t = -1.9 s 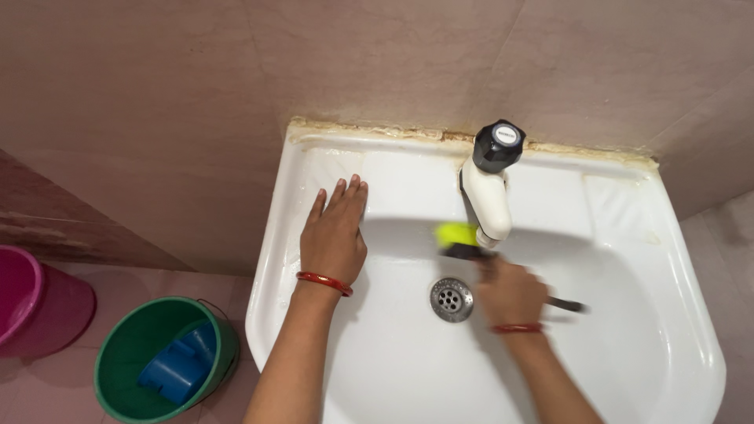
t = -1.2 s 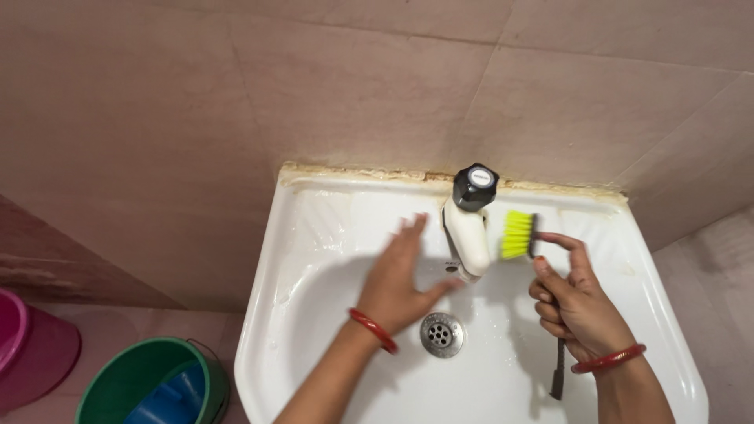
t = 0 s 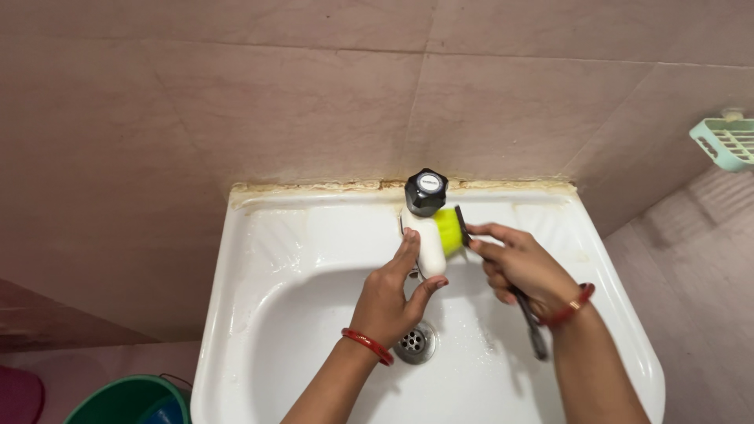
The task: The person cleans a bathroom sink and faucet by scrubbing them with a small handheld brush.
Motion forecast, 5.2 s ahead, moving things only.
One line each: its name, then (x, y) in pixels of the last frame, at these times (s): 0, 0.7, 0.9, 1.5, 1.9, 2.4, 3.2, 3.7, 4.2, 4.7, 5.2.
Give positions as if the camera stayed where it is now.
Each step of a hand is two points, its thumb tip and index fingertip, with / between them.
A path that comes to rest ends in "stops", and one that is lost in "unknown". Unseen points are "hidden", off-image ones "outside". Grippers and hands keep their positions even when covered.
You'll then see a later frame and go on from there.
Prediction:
dark-handled scrub brush with neon yellow bristles: (456, 232) (455, 230) (462, 249) (454, 222) (457, 223) (462, 251) (465, 246) (459, 228) (474, 277) (449, 290) (460, 286)
left hand: (448, 281)/(417, 233) (450, 283)/(420, 233) (450, 281)/(421, 231) (451, 282)/(421, 232) (448, 283)/(419, 233) (447, 279)/(418, 229) (447, 280)/(417, 230) (450, 283)/(421, 230) (414, 280)/(411, 242) (424, 286)/(428, 277) (426, 293)/(430, 275)
right hand: (475, 243)/(460, 237) (479, 238)/(467, 240) (485, 258)/(470, 259) (473, 230)/(462, 239) (485, 238)/(466, 230) (491, 255)/(476, 252) (486, 256)/(467, 259) (479, 242)/(468, 250) (490, 297)/(474, 293) (458, 307)/(444, 296) (466, 310)/(451, 294)

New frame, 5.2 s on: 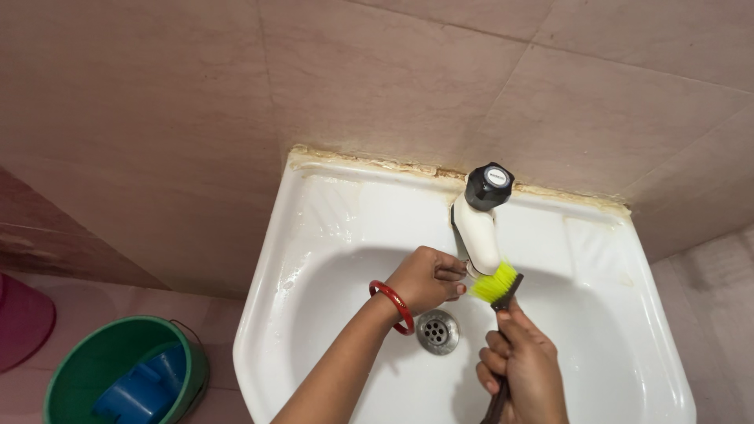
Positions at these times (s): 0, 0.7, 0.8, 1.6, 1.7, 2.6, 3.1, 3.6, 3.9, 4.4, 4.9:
dark-handled scrub brush with neon yellow bristles: (502, 287) (508, 283) (505, 274) (505, 286) (500, 296) (505, 245) (506, 240) (482, 223) (431, 230) (444, 284) (435, 278)
left hand: (464, 289)/(468, 273) (471, 281)/(468, 272) (471, 280)/(469, 273) (469, 280)/(467, 273) (468, 281)/(465, 273) (468, 282)/(474, 270) (465, 281)/(473, 274) (444, 243)/(443, 248) (449, 244)/(423, 234) (434, 268)/(433, 269) (431, 270)/(429, 273)
right hand: (506, 312)/(490, 294) (509, 307)/(502, 291) (511, 300)/(505, 283) (506, 313)/(495, 298) (507, 316)/(498, 302) (516, 269)/(509, 258) (522, 258)/(509, 262) (477, 280)/(494, 221) (439, 351)/(435, 293) (533, 264)/(545, 248) (547, 267)/(555, 245)

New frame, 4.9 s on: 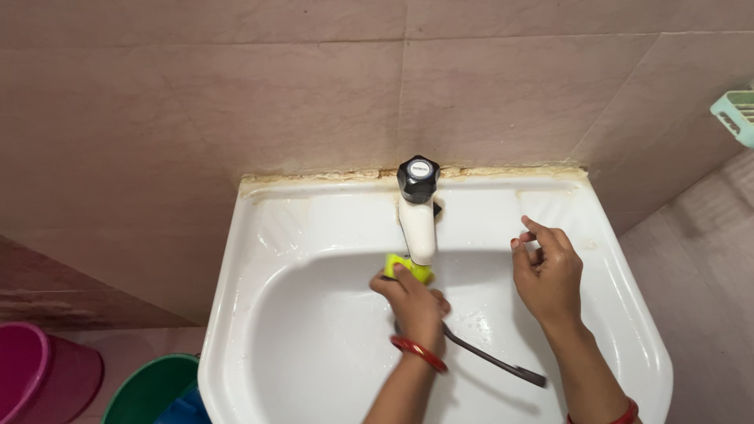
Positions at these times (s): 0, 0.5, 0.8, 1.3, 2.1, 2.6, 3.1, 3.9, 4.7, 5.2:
dark-handled scrub brush with neon yellow bristles: (408, 272) (404, 272) (399, 268) (412, 275) (421, 277) (407, 264) (380, 233) (384, 245) (398, 244) (390, 225)
left hand: (401, 265)/(403, 268) (403, 266)/(401, 270) (397, 259)/(395, 265) (410, 264)/(404, 270) (423, 268)/(418, 271) (392, 256)/(397, 260) (387, 237)/(366, 208) (380, 243)/(375, 246) (392, 252)/(386, 259) (396, 226)/(382, 245)
right hand: (517, 243)/(522, 219) (518, 241)/(524, 218) (520, 241)/(526, 219) (521, 241)/(524, 221) (523, 241)/(524, 221) (530, 240)/(532, 221) (534, 244)/(537, 221) (541, 241)/(544, 219) stops

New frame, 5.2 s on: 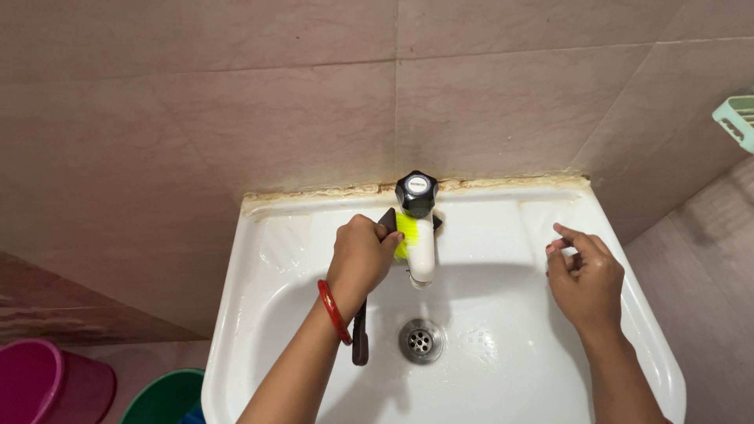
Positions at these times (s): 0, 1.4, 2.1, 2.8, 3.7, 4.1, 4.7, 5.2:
dark-handled scrub brush with neon yellow bristles: (397, 233) (401, 248) (404, 248) (413, 235) (424, 229) (421, 227) (421, 226) (423, 238)
left hand: (403, 234)/(389, 253) (400, 255)/(382, 278) (399, 256)/(385, 272) (414, 248)/(403, 255) (426, 240)/(409, 235) (422, 239)/(404, 234) (419, 238)/(404, 234) (421, 246)/(406, 245)
right hand: (552, 248)/(553, 228) (548, 247)/(545, 232) (550, 249)/(548, 235) (546, 250)/(542, 236) (545, 249)/(543, 236) (523, 262)/(521, 251) (493, 263)/(508, 220) (483, 285)/(495, 227)

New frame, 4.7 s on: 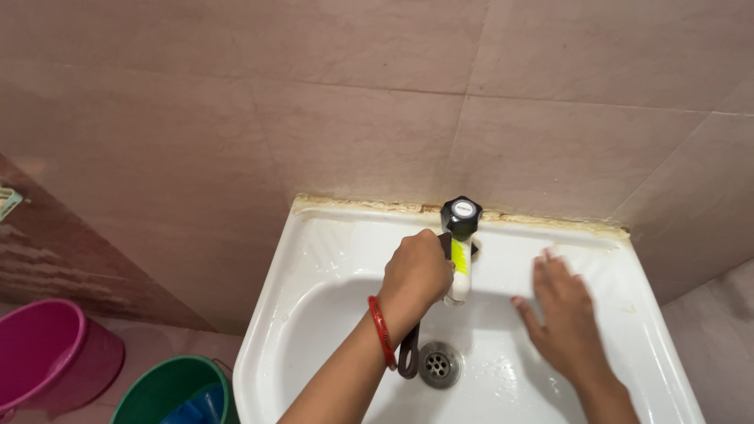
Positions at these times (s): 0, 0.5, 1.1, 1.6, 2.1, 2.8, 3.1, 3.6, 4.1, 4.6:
dark-handled scrub brush with neon yellow bristles: (452, 253) (453, 266) (445, 251) (450, 276) (449, 267) (448, 272) (444, 269) (448, 259) (443, 250) (449, 270)
left hand: (450, 265)/(435, 259) (451, 272)/(436, 270) (445, 265)/(431, 268) (447, 283)/(434, 290) (447, 273)/(431, 278) (446, 285)/(430, 297) (444, 280)/(431, 288) (445, 268)/(433, 279) (445, 262)/(430, 271) (446, 280)/(430, 292)
right hand: (517, 301)/(536, 261) (504, 322)/(522, 266) (502, 321)/(519, 265) (499, 318)/(518, 263) (500, 321)/(519, 265) (500, 318)/(517, 263) (498, 318)/(515, 262) (498, 318)/(515, 262) (495, 320)/(514, 262) (492, 315)/(518, 260)

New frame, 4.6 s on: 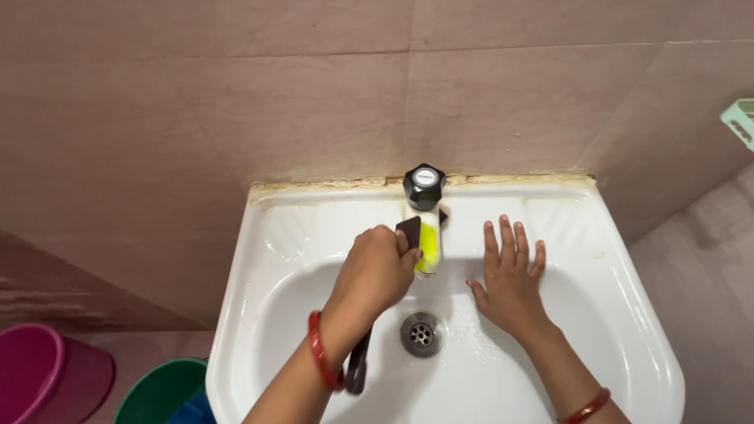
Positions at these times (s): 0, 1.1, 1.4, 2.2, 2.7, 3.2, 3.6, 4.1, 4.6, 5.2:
dark-handled scrub brush with neon yellow bristles: (418, 241) (415, 221) (402, 215) (402, 222) (410, 230) (411, 220) (415, 224) (404, 209) (407, 218) (402, 220)
left hand: (416, 252)/(401, 266) (414, 237)/(399, 252) (401, 223)/(386, 244) (399, 228)/(386, 247) (406, 237)/(391, 253) (410, 230)/(395, 244) (411, 231)/(393, 235) (407, 218)/(394, 231) (408, 229)/(397, 241) (402, 227)/(386, 242)

